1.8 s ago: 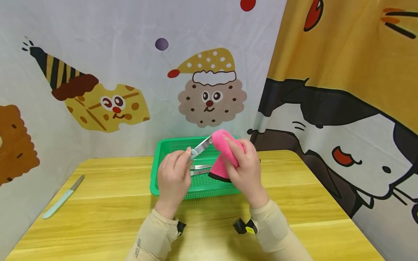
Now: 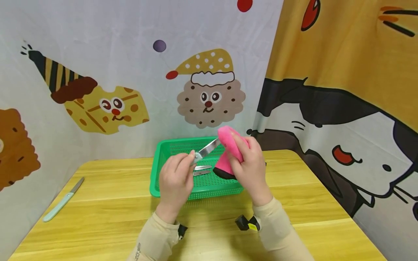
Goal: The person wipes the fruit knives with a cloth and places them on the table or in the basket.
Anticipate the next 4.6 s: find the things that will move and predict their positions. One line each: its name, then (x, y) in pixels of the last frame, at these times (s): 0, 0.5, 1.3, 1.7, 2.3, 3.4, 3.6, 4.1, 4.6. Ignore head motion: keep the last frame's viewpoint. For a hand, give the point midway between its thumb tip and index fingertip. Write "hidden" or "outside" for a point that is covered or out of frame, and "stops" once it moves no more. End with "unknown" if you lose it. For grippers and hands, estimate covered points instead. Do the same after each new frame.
pink cloth with black trim: (227, 152) (251, 153) (246, 176) stops
fruit knife with mint handle: (200, 154) (200, 153) (199, 153) (202, 138) (205, 133) (193, 157) (193, 158) (191, 163) (191, 163)
left hand: (196, 157) (196, 157) (193, 157) (197, 143) (201, 138) (191, 159) (190, 160) (191, 157) (193, 148)
right hand: (230, 143) (253, 144) (246, 163) stops

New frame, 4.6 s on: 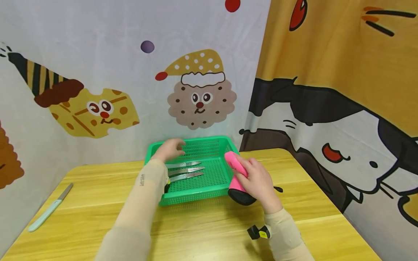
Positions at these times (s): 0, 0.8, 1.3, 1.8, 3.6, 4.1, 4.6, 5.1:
fruit knife with mint handle: (54, 206) (54, 206) (54, 206) (54, 206) hidden hidden (85, 179) (107, 160)
left hand: (185, 149) (173, 134) (142, 147) (108, 160) unknown

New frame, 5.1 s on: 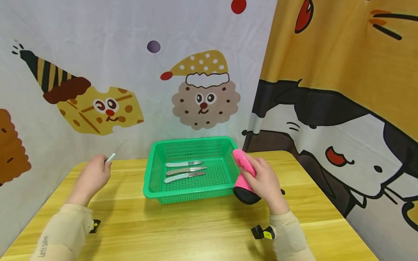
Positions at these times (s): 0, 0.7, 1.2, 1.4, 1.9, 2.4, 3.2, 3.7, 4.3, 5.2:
pink cloth with black trim: (242, 176) (243, 175) (242, 174) (240, 174) (231, 165) (216, 155) (203, 150) (213, 137) (233, 129) (206, 152)
fruit knife with mint handle: (112, 157) (144, 149) (159, 143) (165, 144) (178, 143) (187, 142) (196, 135) (194, 145) (194, 142) (190, 143)
left hand: (110, 165) (144, 155) (159, 152) (165, 153) (178, 154) (190, 152) (193, 153) (196, 154) (196, 154) (192, 153)
right hand: (243, 163) (244, 162) (243, 162) (241, 161) (231, 156) (215, 150) (199, 148) (210, 134) (234, 122) (207, 148)

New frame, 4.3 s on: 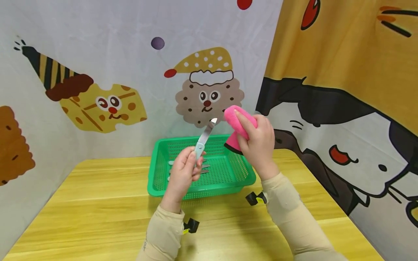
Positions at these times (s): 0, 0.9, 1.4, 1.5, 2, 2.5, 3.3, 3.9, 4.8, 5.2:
pink cloth with black trim: (238, 128) (212, 151) (206, 155) (206, 155) (210, 150) (220, 140) (224, 145) (207, 159) (207, 155) (209, 152)
fruit knife with mint handle: (202, 142) (197, 142) (200, 136) (200, 135) (201, 140) (202, 144) (197, 143) (198, 138) (199, 146) (196, 150)
right hand: (240, 121) (213, 147) (203, 151) (204, 151) (208, 146) (220, 133) (224, 138) (205, 155) (205, 150) (208, 147)

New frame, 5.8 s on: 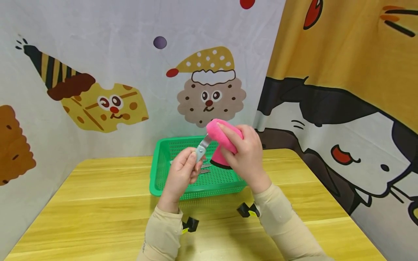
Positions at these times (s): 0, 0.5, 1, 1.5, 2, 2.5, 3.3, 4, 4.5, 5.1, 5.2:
pink cloth with black trim: (223, 141) (231, 136) (245, 142) (247, 146) (244, 149) (241, 150) (212, 156) (224, 143) (232, 140) (211, 155) (209, 156)
fruit knife with mint handle: (202, 146) (204, 148) (201, 146) (193, 142) (197, 142) (195, 140) (209, 139) (205, 145) (203, 144) (207, 136) (207, 136)
left hand: (201, 157) (202, 157) (199, 156) (192, 153) (193, 148) (190, 146) (200, 153) (199, 149) (198, 149) (196, 150) (196, 152)
right hand: (224, 135) (233, 130) (248, 132) (250, 136) (247, 139) (244, 142) (212, 152) (227, 136) (234, 133) (211, 150) (209, 151)

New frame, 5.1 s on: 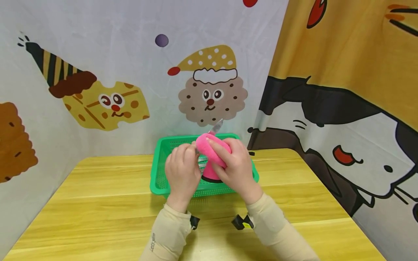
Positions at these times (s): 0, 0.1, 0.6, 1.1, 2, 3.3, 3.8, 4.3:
pink cloth with black trim: (212, 154) (210, 155) (214, 152) (224, 144) (235, 145) (227, 149) (250, 153) (258, 158)
fruit knife with mint handle: (208, 136) (208, 136) (200, 146) (203, 143) (201, 142) (207, 146) (214, 150) (199, 145)
left hand: (197, 149) (197, 151) (197, 149) (197, 148) (196, 148) (202, 150) (208, 154) (194, 150)
right hand: (212, 150) (210, 150) (215, 146) (226, 138) (237, 137) (228, 143) (253, 144) (261, 150)

